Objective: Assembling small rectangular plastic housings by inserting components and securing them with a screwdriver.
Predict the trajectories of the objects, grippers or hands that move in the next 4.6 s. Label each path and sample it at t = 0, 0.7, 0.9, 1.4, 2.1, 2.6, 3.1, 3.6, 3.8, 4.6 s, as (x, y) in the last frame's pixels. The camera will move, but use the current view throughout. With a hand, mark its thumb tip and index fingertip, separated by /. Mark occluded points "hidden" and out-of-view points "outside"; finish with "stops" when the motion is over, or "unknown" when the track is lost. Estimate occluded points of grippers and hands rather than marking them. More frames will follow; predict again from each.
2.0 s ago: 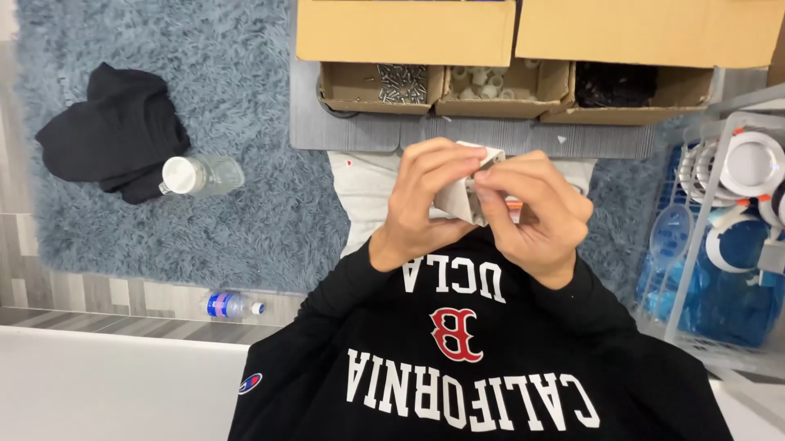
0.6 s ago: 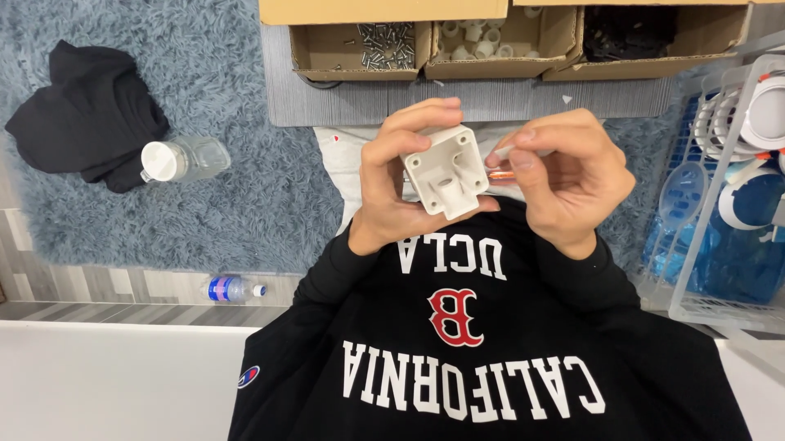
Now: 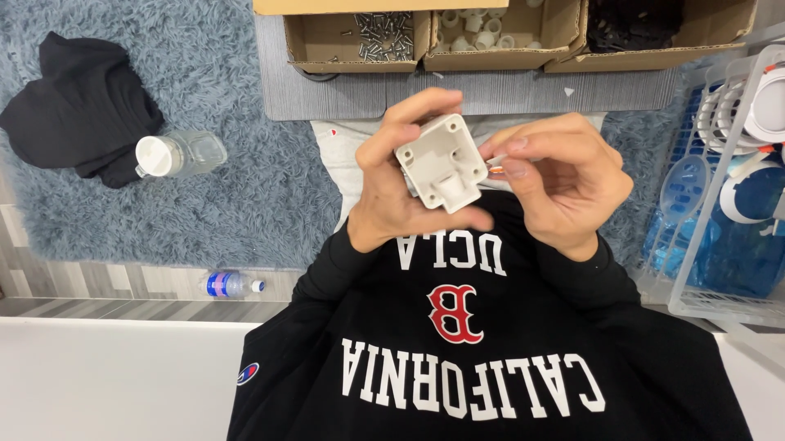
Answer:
white plastic housing: (442, 163) (439, 164) (446, 164) (463, 153) stops
small grey sandpaper scrap: (495, 160) (481, 158) (475, 148) (478, 140) (470, 137) (481, 140) (475, 136) (478, 133) (479, 132) hidden
left hand: (488, 221)/(417, 130) (487, 161)/(434, 136) (478, 155)/(436, 136) (488, 148)/(466, 120) (483, 142)/(467, 116) (488, 145)/(469, 123) (482, 146)/(468, 120) (487, 143)/(470, 116) (489, 139)/(470, 117) (498, 143)/(478, 114)
right hand: (504, 155)/(520, 148) (482, 162)/(508, 149) (480, 155)/(500, 149) (485, 146)/(502, 142) (476, 143)/(491, 137) (484, 141)/(501, 137) (480, 137)/(494, 133) (483, 132)/(497, 131) (484, 132)/(498, 131) (483, 132)/(489, 139)

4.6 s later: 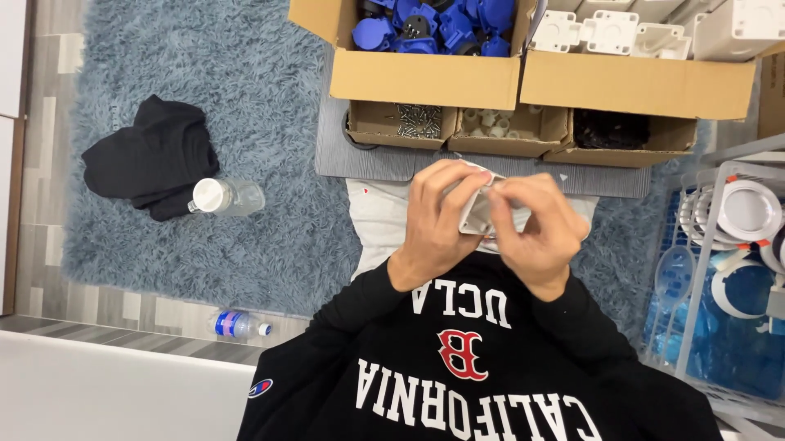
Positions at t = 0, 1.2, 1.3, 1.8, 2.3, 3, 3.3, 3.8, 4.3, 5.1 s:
white plastic housing: (478, 198) (470, 188) (478, 193) (489, 199) (482, 194) (503, 174) (495, 179) (492, 191) (477, 196) (474, 217)
left hand: (503, 198)/(490, 172) (478, 213)/(466, 160) (481, 221)/(473, 171) (494, 233)/(490, 178) (493, 217)/(492, 167) (484, 215)/(478, 145) (465, 208)/(472, 144) (456, 209)/(477, 149) (456, 230)/(456, 156) (494, 246)/(474, 189)
right hand: (493, 183)/(496, 188) (500, 175)/(498, 163) (515, 174)/(506, 164) (508, 195)/(497, 164) (483, 221)/(497, 171) (515, 215)/(520, 187) (501, 220)/(545, 160) (484, 225)/(530, 177) (513, 202)/(515, 172) (568, 212)/(606, 196)

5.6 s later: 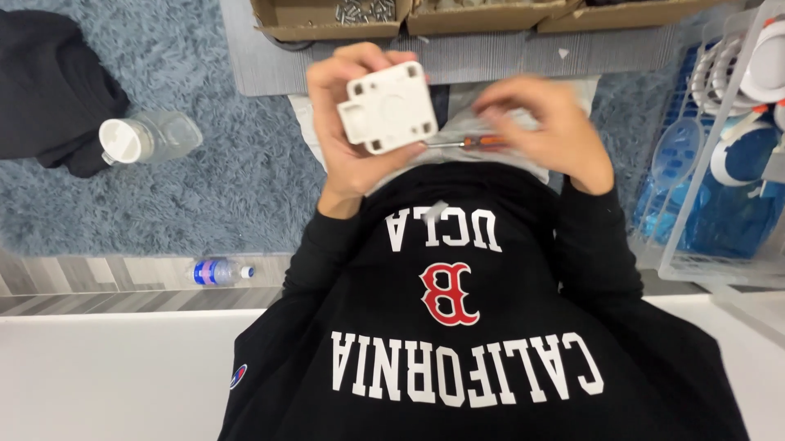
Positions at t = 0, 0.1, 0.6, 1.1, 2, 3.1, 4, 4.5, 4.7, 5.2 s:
white plastic housing: (389, 108) (379, 110) (389, 124) (406, 140) (427, 139) (428, 147) (427, 140) (432, 153) (432, 148) (402, 131)
small grey sandpaper scrap: (435, 212) (435, 212) (455, 190) (481, 155) (396, 150) hidden hidden hidden hidden (479, 97)
left hand: (424, 146)/(362, 75) (416, 147)/(353, 78) (417, 161)/(365, 90) (446, 175)/(379, 109) (474, 135)/(425, 79) (471, 135)/(441, 75) (474, 127)/(437, 63) (479, 144)/(439, 72) (482, 146)/(443, 76) (454, 139)/(394, 61)
right hand: (488, 119)/(479, 104) (472, 143)/(469, 130) (466, 200)/(448, 191) (470, 162)/(465, 138) (430, 134)/(444, 113) (430, 129)/(437, 121) (431, 104)/(435, 100) (436, 118)/(444, 108) (442, 115)/(449, 105) (492, 85)/(501, 75)

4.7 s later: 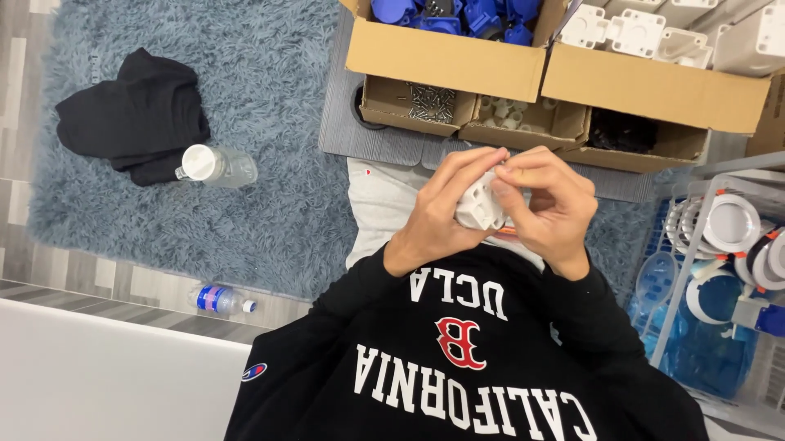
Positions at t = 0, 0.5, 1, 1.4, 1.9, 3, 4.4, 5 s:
white plastic housing: (482, 201) (466, 183) (467, 178) (463, 179) (456, 179) (459, 188) hidden hidden
small grey sandpaper scrap: hidden (530, 174) (507, 174) (499, 178) (489, 172) hidden (487, 169) (487, 169)
left hand: (517, 208)/(503, 153) (499, 197)/(474, 137) (493, 198)/(474, 133) (495, 191)/(475, 132) (486, 190)/(466, 133) (474, 210)/(461, 152) (489, 202)/(490, 174) (496, 194)/(495, 177)
right hand: (493, 180)/(500, 174) (530, 169)/(536, 164) (499, 178)/(508, 173) (496, 176)/(501, 173) (488, 179)/(491, 175) (489, 188)/(487, 174) unknown

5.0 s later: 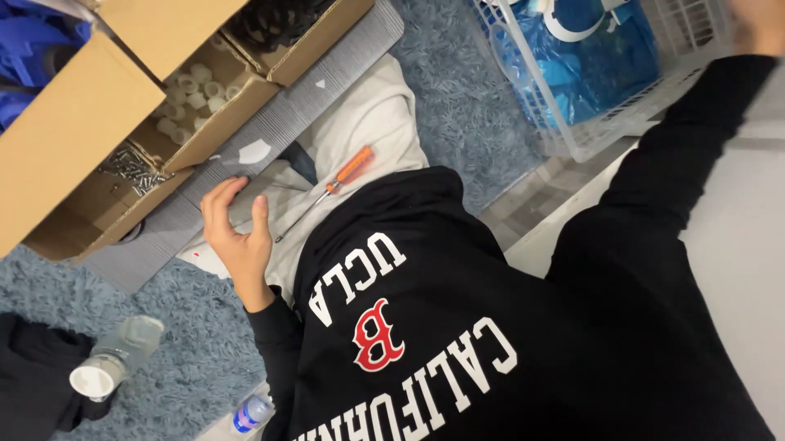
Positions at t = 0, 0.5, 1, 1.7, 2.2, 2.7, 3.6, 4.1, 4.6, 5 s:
white housing with blue socket: hidden outside outside (323, 119) (273, 141) (273, 138) (272, 139) (271, 136) (271, 137) (267, 142)
white cable gland nut: hidden hidden hidden hidden hidden (209, 220) (209, 225) (203, 217) (191, 229) (179, 240)
left hand: (264, 191)/(246, 178) (262, 199)/(243, 186) (265, 204)/(233, 191) (215, 225)/(174, 217) (213, 211)/(198, 194) (223, 200)/(203, 204) (227, 203)/(200, 190) (222, 198)/(192, 192) (215, 209)/(197, 195) (203, 233)/(176, 224)

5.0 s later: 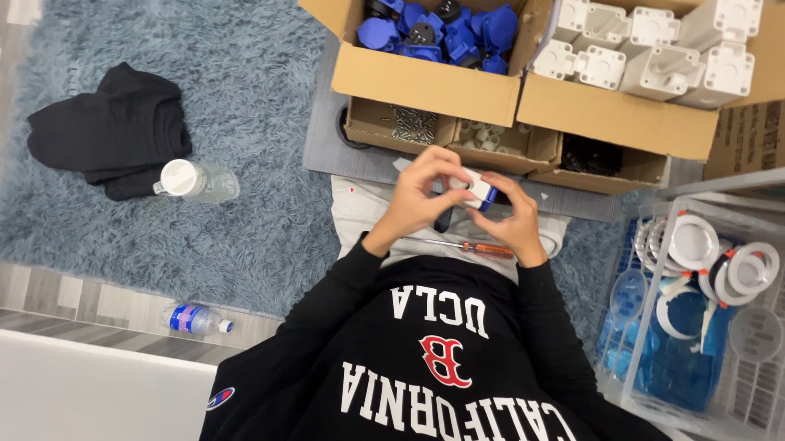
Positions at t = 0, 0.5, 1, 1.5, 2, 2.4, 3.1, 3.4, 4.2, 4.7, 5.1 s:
white cable gland nut: (456, 183) (442, 145) hidden hidden hidden hidden hidden hidden hidden hidden hidden
orange-handled screwdriver: (467, 246) (467, 246) (467, 246) (474, 251) (571, 241) (579, 228) (573, 230) (572, 229) (571, 233) (580, 230) (577, 229)
left hand: (473, 194)/(469, 176) (442, 143)/(458, 134) (503, 178)/(506, 174) (491, 204)/(503, 182) (489, 203)/(498, 177) stops
right hand: (467, 206)/(485, 178) (468, 209)/(484, 181) (472, 222)/(498, 180) (500, 264)/(501, 249) (615, 252)/(617, 243) (629, 240)/(630, 232) (611, 238)/(609, 232) (602, 250)/(615, 234) (611, 239)/(611, 231) (625, 238)/(628, 234) (621, 236)/(624, 232)

